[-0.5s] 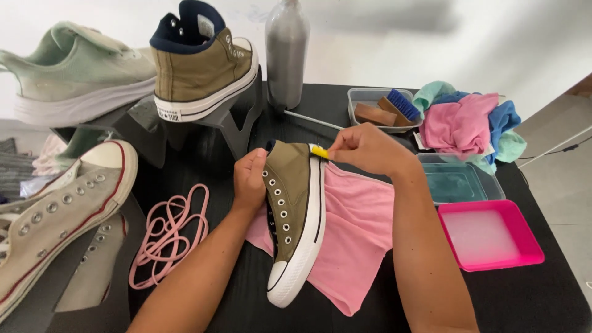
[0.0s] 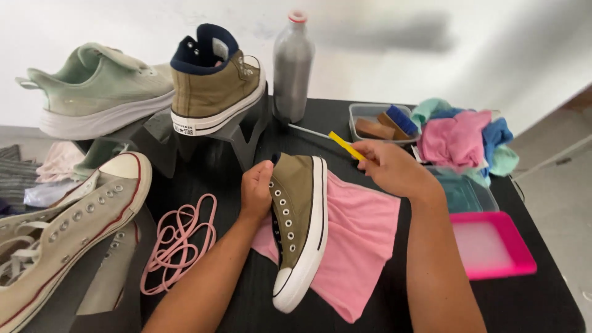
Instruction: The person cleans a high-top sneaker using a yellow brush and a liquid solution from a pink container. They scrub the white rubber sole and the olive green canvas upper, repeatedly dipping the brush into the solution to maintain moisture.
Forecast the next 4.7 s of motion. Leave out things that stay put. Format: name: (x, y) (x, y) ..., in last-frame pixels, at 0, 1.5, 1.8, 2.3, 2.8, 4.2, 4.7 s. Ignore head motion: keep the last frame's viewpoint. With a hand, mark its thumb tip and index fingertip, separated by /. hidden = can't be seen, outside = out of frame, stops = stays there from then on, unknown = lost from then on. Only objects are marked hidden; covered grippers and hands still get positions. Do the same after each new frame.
small yellow brush: (347, 146) (337, 203) (332, 212) (332, 229) (332, 243) (343, 237) (344, 246)
right hand: (365, 162)/(348, 149) (361, 213)/(358, 213) (358, 220)/(352, 218) (359, 232)/(350, 228) (363, 244)/(351, 244) (365, 237)/(358, 233) (367, 247)/(362, 244)

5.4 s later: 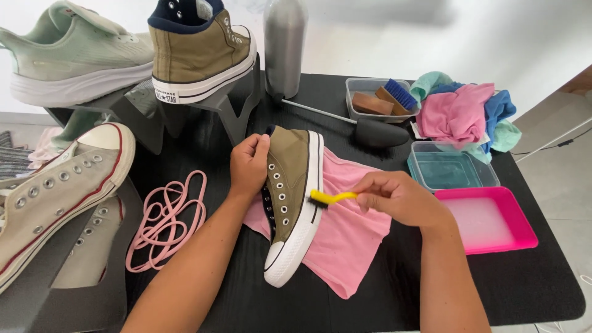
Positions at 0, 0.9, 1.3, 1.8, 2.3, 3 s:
small yellow brush: (334, 198) (337, 199) (335, 163) (335, 165) (332, 221) (336, 188)
left hand: (264, 137)/(269, 155) (265, 138)/(270, 155) (265, 137)/(270, 155) (265, 138)/(270, 154) (264, 137)/(269, 155) (266, 137)/(257, 159)
right hand: (353, 198)/(349, 196) (357, 198)/(349, 201) (355, 168)/(349, 170) (358, 174)/(346, 168) (356, 219)/(341, 214) (365, 197)/(354, 191)

